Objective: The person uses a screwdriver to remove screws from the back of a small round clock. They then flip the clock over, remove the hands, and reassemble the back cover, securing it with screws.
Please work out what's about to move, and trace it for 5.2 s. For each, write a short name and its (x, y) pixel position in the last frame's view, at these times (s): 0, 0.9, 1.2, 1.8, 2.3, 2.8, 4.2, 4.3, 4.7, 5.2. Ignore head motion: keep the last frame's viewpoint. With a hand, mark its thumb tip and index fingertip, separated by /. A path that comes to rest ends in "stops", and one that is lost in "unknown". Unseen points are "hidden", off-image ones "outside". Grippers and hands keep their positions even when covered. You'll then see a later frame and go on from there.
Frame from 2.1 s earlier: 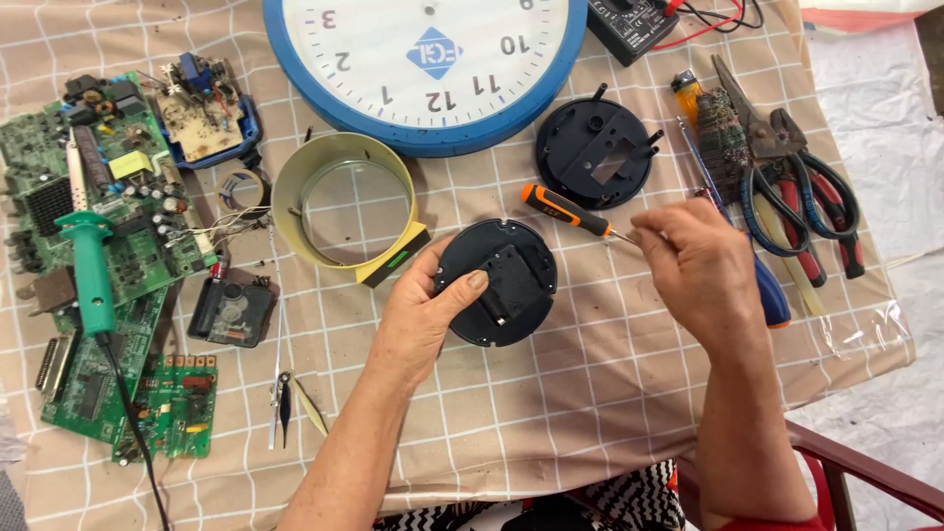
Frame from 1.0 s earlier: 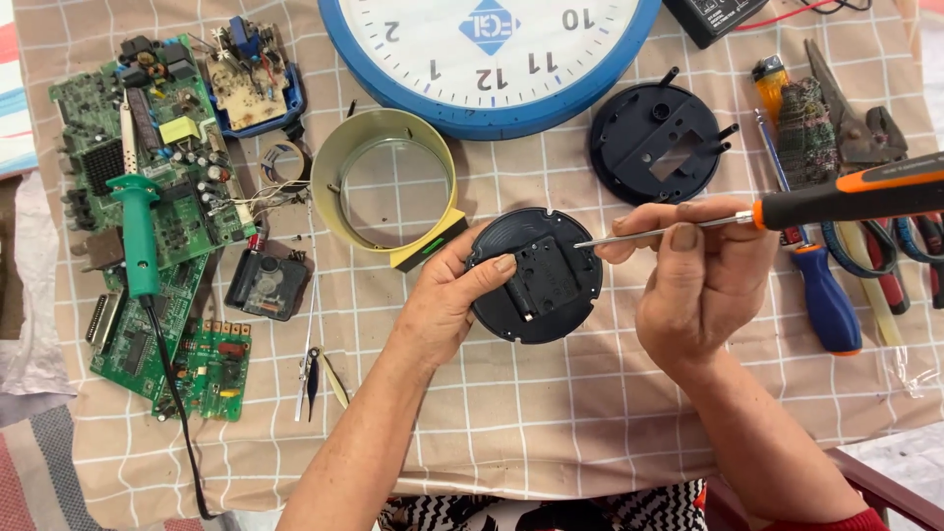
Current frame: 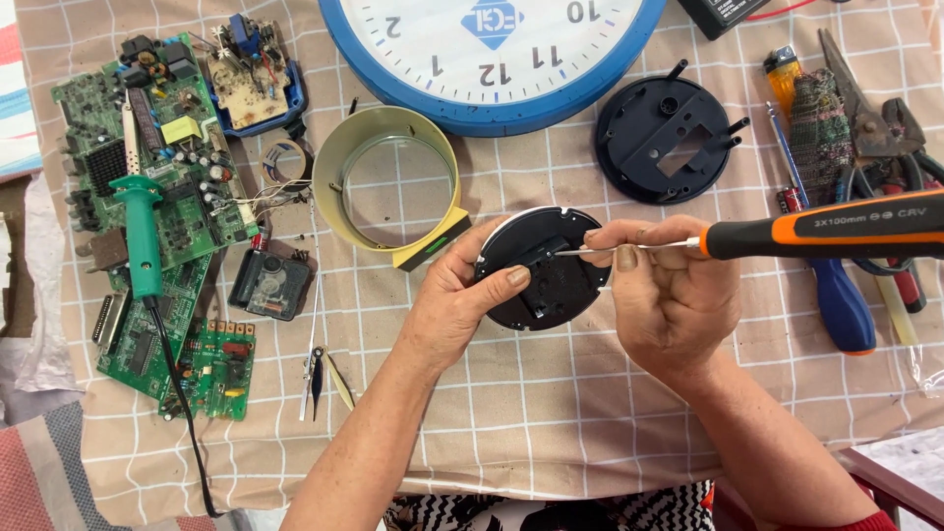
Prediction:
orange and black screwdriver: (760, 237) (728, 274) (720, 288) (717, 269) (697, 235) (713, 228) (644, 214) (650, 208) (677, 192) (654, 193)
left hand: (524, 273)/(528, 223) (521, 266)/(522, 216) (521, 267)/(521, 214) (522, 265)/(525, 213) (529, 257)/(515, 210) (531, 262)/(519, 211) (513, 253)/(514, 216) (501, 243)/(505, 212) (508, 248)/(509, 214) (508, 249)/(511, 217)
right hand: (632, 251)/(652, 238) (595, 258)/(610, 251) (582, 261)/(602, 256) (576, 254)/(598, 242) (570, 239)/(579, 231) (580, 236)/(583, 226) (555, 244)/(546, 236) (555, 242)/(548, 233) (569, 231)/(562, 222) (561, 231)/(555, 222)

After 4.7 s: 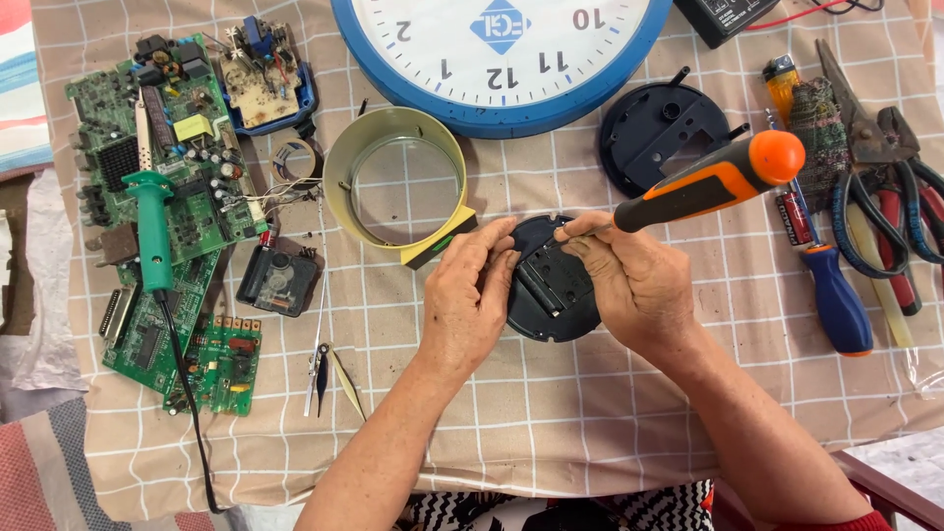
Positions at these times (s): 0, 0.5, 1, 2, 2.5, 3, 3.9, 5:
orange and black screwdriver: (679, 196) (656, 197) (599, 237) (590, 222) (582, 226) (577, 231) (570, 241) (598, 206)
left hand: (512, 250)/(513, 217) (512, 251)/(515, 220) (581, 275)/(589, 204) (586, 249)/(576, 195) (565, 245)/(575, 168) (564, 248)/(575, 208) (572, 254)/(566, 217) (538, 284)/(525, 253)
right hand: (572, 234)/(566, 225) (564, 234)/(558, 225) (581, 258)/(559, 272) (573, 257)/(607, 184) (581, 249)/(628, 180) (583, 244)/(598, 193) (552, 258)/(580, 226) (600, 204)/(654, 152)

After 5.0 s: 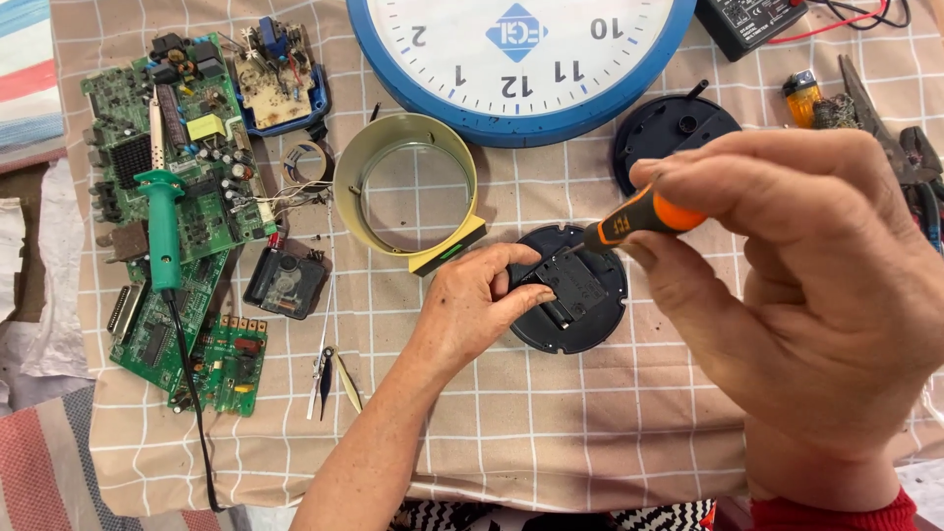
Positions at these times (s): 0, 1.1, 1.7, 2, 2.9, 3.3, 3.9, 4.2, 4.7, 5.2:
orange and black screwdriver: (619, 224) (619, 215) (622, 215) (626, 212) (621, 201) (619, 203) (616, 206) (619, 204) (628, 200) (630, 201)
right hand: (621, 222)/(681, 173) (651, 218)/(695, 163) (642, 209)/(688, 174) (661, 205)/(704, 156) (647, 200)/(711, 121) (627, 207)/(696, 142) (646, 208)/(712, 134) (609, 198)/(687, 143) (656, 179)/(709, 132) (677, 192)/(699, 127)

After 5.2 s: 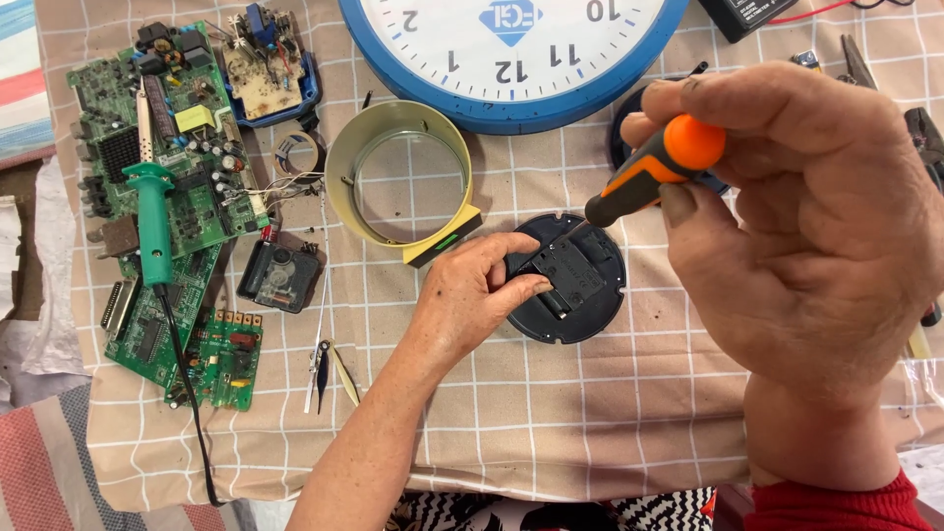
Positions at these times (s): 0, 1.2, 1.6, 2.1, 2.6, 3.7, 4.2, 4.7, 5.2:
orange and black screwdriver: (628, 189) (663, 188) (686, 169) (654, 179) (713, 188) (769, 275) (707, 290) (682, 287) (669, 289)
left hand: (547, 284)/(536, 249) (551, 284)/(537, 248) (547, 270)/(532, 235) (540, 263)/(532, 258) (478, 307)/(467, 303) (572, 265)/(569, 248) (567, 273)/(561, 266) stops
right hand: (676, 179)/(700, 110) (709, 188)/(779, 118) (737, 168)/(821, 102) (713, 164)/(783, 105) (808, 208)/(801, 86) (843, 298)/(926, 213) (766, 290)/(828, 252) (712, 292)/(757, 260) (699, 302)/(733, 257)

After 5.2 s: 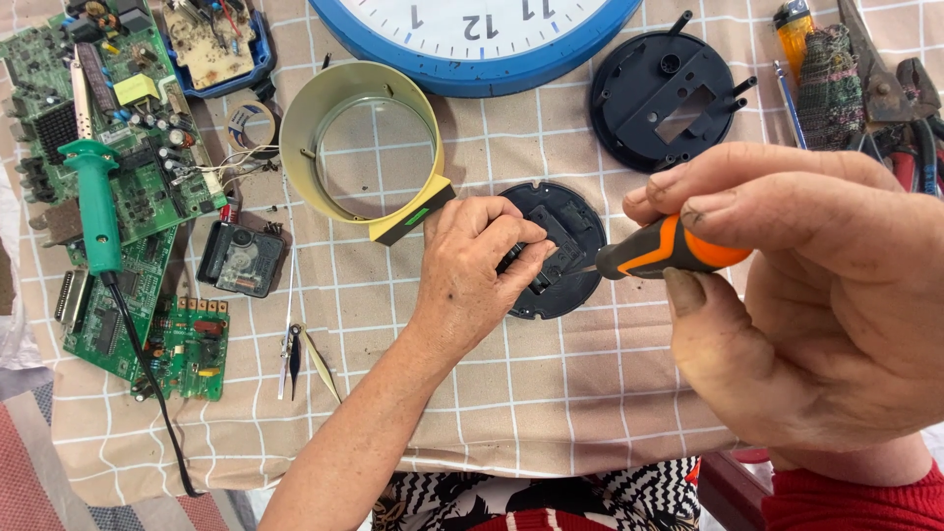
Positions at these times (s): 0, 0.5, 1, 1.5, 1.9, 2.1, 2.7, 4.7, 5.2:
orange and black screwdriver: (649, 252) (652, 253) (651, 259) (653, 257) (655, 251) (644, 260) (654, 272) (652, 250) (643, 261)
right hand: (682, 266)/(720, 212) (691, 263)/(725, 223) (690, 274)/(726, 231) (692, 270)/(727, 231) (691, 265)/(732, 216) (677, 276)/(712, 233) (679, 306)/(723, 251) (685, 280)/(731, 256) (682, 298)/(716, 271)

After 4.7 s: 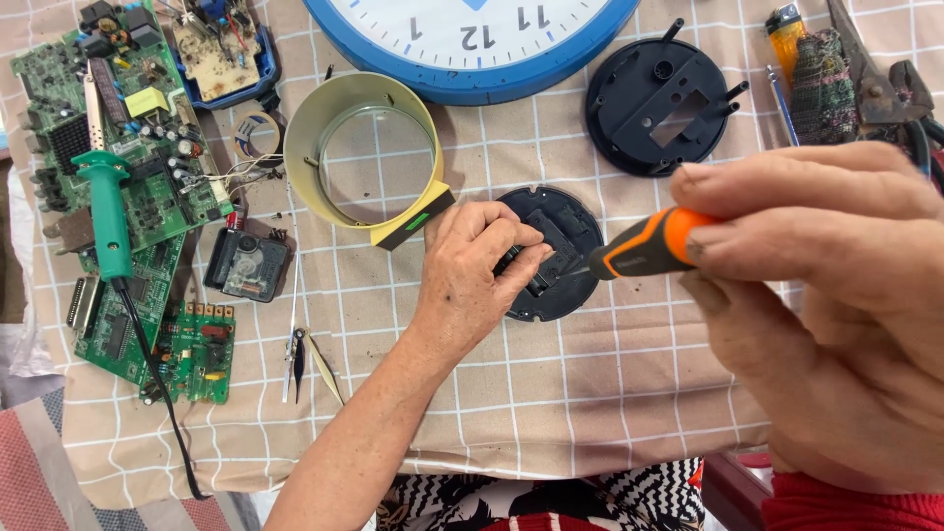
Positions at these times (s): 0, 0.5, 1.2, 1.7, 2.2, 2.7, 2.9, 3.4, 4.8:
right hand: (671, 278)/(713, 254) (669, 295)/(698, 268) (631, 279)/(707, 231) (625, 281)/(701, 233) (630, 307)/(705, 249) (651, 281)/(718, 243) (671, 286)/(694, 242) (627, 294)/(697, 233) (639, 283)/(693, 222)

